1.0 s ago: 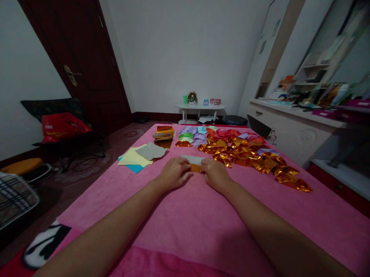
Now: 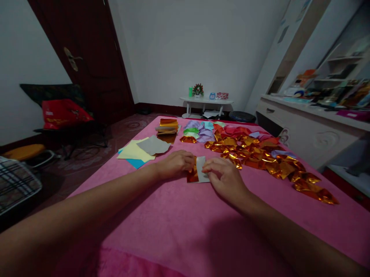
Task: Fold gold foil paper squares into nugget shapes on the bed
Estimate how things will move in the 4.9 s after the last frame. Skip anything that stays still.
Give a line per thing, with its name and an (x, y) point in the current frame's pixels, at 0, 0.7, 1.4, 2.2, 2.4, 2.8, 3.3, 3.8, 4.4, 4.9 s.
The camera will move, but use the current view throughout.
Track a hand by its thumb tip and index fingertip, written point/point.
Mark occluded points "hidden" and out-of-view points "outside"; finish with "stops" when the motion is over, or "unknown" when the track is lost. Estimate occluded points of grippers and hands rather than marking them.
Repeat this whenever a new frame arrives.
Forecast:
left hand: (192, 172)/(191, 175) (187, 176)/(195, 175) (193, 186)/(198, 187) (194, 183)/(189, 187) (195, 183)/(189, 186) (195, 184)/(189, 186) (194, 183)/(191, 183) (193, 184)/(190, 184) (192, 182)/(192, 185) (196, 183)/(197, 183)
right hand: (212, 173)/(203, 174) (207, 185)/(199, 176) (209, 192)/(203, 190) (205, 191)/(206, 192) (205, 190)/(205, 192) (206, 191)/(206, 193) (205, 192)/(204, 191) (205, 192)/(205, 195) (204, 190)/(201, 192) (201, 184)/(202, 186)

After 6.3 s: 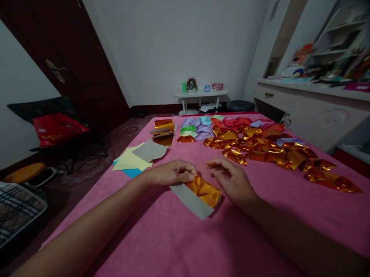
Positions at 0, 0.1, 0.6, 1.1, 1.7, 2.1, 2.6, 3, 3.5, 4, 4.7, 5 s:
gold foil paper with gray back: (198, 195) (196, 196) (197, 190) (198, 192) (193, 181) (194, 181) (193, 185) stops
left hand: (197, 180)/(192, 184) (197, 181)/(194, 186) (201, 175)/(202, 176) (202, 199)/(204, 191) (196, 199)/(201, 196) (197, 201)/(200, 197) (192, 206)/(196, 207) (193, 210)/(197, 207) (193, 212)/(197, 213) (192, 214)/(195, 217) (197, 221)/(201, 212) (196, 217)/(199, 214)
right hand: (216, 171)/(208, 166) (213, 178)/(202, 176) (211, 184)/(200, 189) (209, 190)/(203, 194) (207, 195)/(205, 198) (203, 193)/(208, 200) (201, 193)/(204, 197) (201, 196)/(205, 202) (201, 197)/(205, 200) (204, 197)/(206, 200) stops

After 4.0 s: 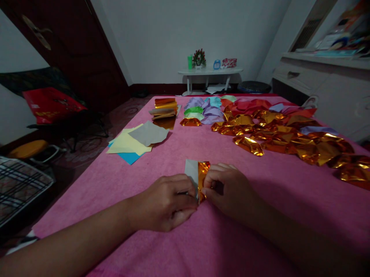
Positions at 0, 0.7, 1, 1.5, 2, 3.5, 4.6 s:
left hand: (195, 209)/(198, 213) (201, 219)/(205, 208) (199, 214)/(203, 209) (198, 213)/(203, 211) (197, 213)/(201, 213) (181, 171)/(185, 171) (191, 199)/(190, 188)
right hand: (208, 189)/(211, 193) (207, 188)/(211, 193) (209, 187)/(211, 192) (206, 187)/(212, 193) (205, 187)/(209, 192) (211, 185)/(204, 191) (227, 195)/(206, 192)

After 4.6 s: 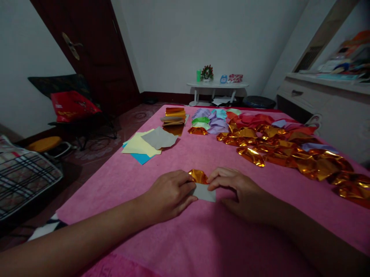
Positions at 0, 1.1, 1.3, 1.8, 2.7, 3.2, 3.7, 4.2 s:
gold foil paper with gray back: (201, 185) (196, 181) stops
left hand: (197, 199)/(196, 190) (199, 198)/(202, 193) (197, 200)/(205, 191) (199, 199)/(205, 192) (192, 190)/(201, 189) (191, 197)/(205, 194) (192, 196)/(206, 191) (194, 200)/(203, 192)
right hand: (229, 199)/(210, 194) (211, 187)/(212, 189) (210, 186)/(211, 189) (212, 186)/(211, 189) (212, 183)/(204, 189) (211, 186)/(204, 187) (209, 184)/(203, 186) (212, 187)/(205, 185)

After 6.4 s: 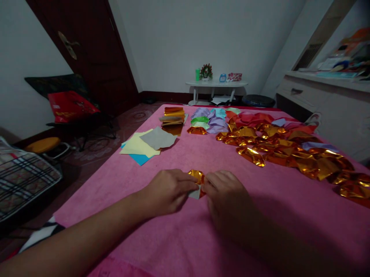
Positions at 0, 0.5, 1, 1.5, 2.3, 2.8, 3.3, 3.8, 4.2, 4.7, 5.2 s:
gold foil paper with gray back: (197, 184) (192, 184) (201, 185) (201, 185) (203, 182) (203, 182) (203, 182) (201, 183) (200, 179) (200, 177) (201, 173)
left hand: (187, 191)/(201, 189) (176, 183)/(193, 188) (188, 195)/(198, 191) (191, 205)/(195, 197) (192, 189)/(192, 192) (192, 188)/(199, 190) (194, 194)/(201, 189) (189, 184)/(193, 188) (194, 182)/(190, 186) (195, 177)/(185, 179) (198, 172)/(193, 170)
right hand: (211, 194)/(205, 196) (212, 181)/(208, 187) (221, 184)/(210, 185) (215, 200)/(211, 200) (205, 196)/(208, 199) (218, 197)/(210, 196) (221, 185)/(209, 186) (215, 188)/(211, 193) (213, 179)/(214, 186) (213, 178)/(214, 182) (208, 170)/(210, 174)

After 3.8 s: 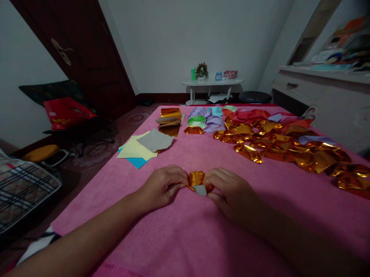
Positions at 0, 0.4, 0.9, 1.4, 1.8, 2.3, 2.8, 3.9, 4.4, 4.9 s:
gold foil paper with gray back: (198, 183) (198, 179) (198, 178) (199, 173) (203, 160) (200, 163) (199, 158) (205, 152) (202, 159) (201, 168)
left hand: (186, 185)/(191, 189) (192, 183)/(187, 187) (192, 177)/(183, 180) (195, 172)/(190, 170) (202, 160)/(198, 154) (200, 157)/(196, 162) (203, 157)/(200, 156) (203, 155)/(210, 156) (202, 159)/(203, 164) (202, 164)/(200, 160)
right hand: (213, 188)/(209, 193) (211, 179)/(212, 186) (211, 177)/(212, 181) (206, 170)/(208, 173) (207, 159)/(208, 160) (206, 160)/(205, 163) (208, 157)/(207, 160) (211, 163)/(210, 168) (216, 155)/(215, 148) (206, 166)/(203, 168)

